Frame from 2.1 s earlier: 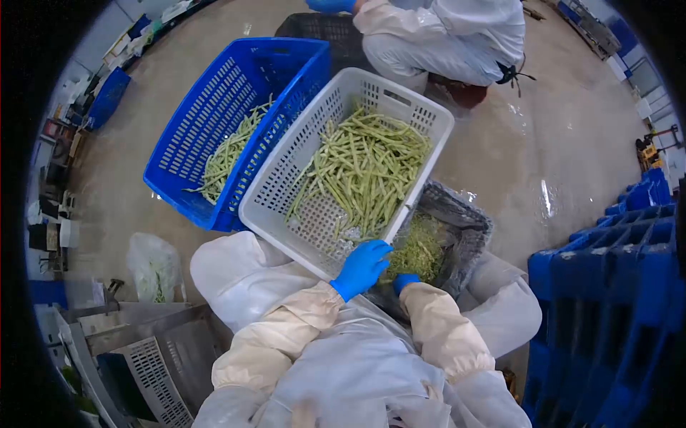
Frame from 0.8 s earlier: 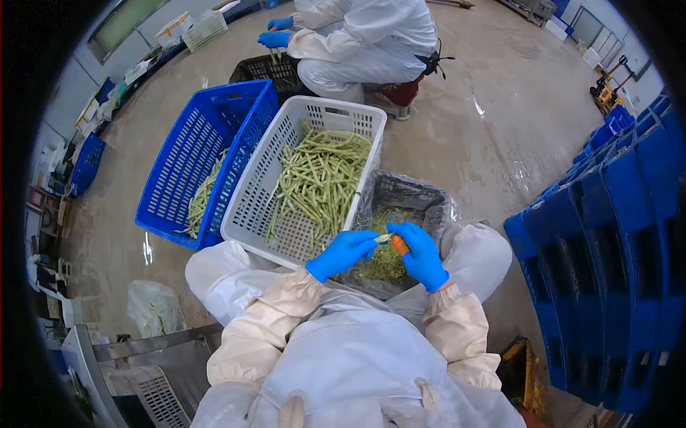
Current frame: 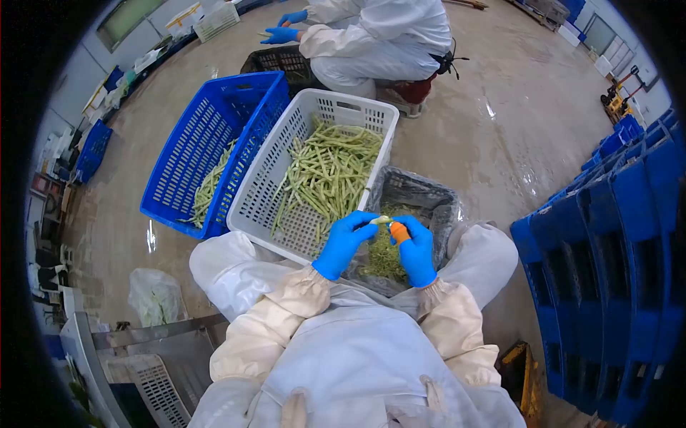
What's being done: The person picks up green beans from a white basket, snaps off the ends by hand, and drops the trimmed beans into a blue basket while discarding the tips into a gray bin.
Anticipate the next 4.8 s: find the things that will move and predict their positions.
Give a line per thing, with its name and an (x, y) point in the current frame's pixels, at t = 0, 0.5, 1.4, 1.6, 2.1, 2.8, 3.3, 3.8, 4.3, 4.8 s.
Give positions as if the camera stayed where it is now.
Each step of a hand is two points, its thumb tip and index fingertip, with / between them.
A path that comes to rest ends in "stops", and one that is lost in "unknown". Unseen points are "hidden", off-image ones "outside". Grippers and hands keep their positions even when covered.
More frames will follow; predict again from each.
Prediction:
green bean: (379, 220) (330, 205) (382, 205) (331, 196) (338, 199) (342, 205) (202, 158) hidden hidden hidden
green bean: hidden hidden hidden hidden hidden hidden hidden hidden (343, 201) (348, 224)
left hand: (375, 228)/(380, 221) (304, 170)/(318, 161) (369, 220)/(370, 205) (332, 208)/(335, 200) (325, 185)/(335, 175) (343, 211)/(353, 205) (248, 165)/(244, 155) (361, 199)/(356, 199) (328, 216)/(329, 213) (326, 233)/(329, 222)
right hand: (393, 228)/(390, 224) (398, 243)/(400, 232) (384, 239)/(383, 235) (464, 219)/(465, 216) (361, 242)/(351, 238) (381, 219)/(376, 219) (403, 229)/(406, 227) (389, 224)/(391, 219) (392, 213)/(390, 201) (386, 231)/(378, 223)

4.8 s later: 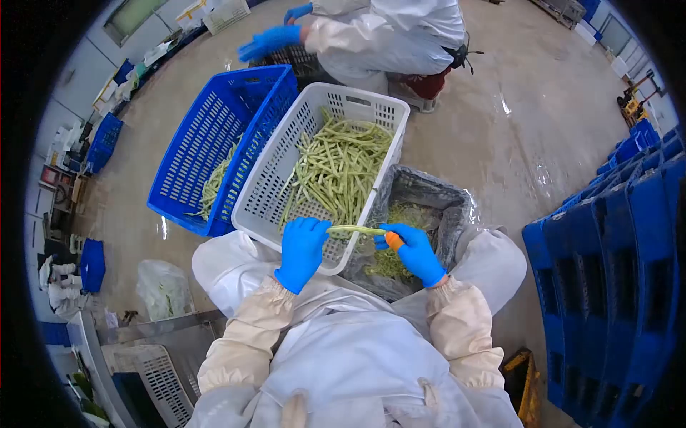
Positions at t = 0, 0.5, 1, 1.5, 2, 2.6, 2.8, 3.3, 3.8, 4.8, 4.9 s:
green bean: (349, 229) (357, 224) (349, 193) (375, 202) (222, 156) hidden hidden hidden hidden hidden hidden
green bean: hidden hidden hidden hidden hidden hidden hidden (344, 207) (349, 229) (335, 243) (335, 243)
left hand: (326, 237)/(330, 226) (339, 240)/(339, 232) (352, 204)/(360, 196) (366, 223)/(368, 215) (222, 183)/(218, 175) (355, 235)/(356, 235) (350, 214)/(350, 217) (327, 173)/(349, 171) (350, 183)/(362, 191) (345, 231)/(348, 240) (346, 235)/(348, 243)
right hand: (389, 237)/(382, 229) (386, 233)/(379, 232) (378, 246)/(372, 238) (362, 260)/(367, 258) (415, 225)/(417, 227) (385, 239)/(388, 231) (382, 235)/(385, 227) (363, 235)/(360, 224) (366, 249)/(365, 242) (373, 240)/(372, 229) (373, 243)/(372, 233)

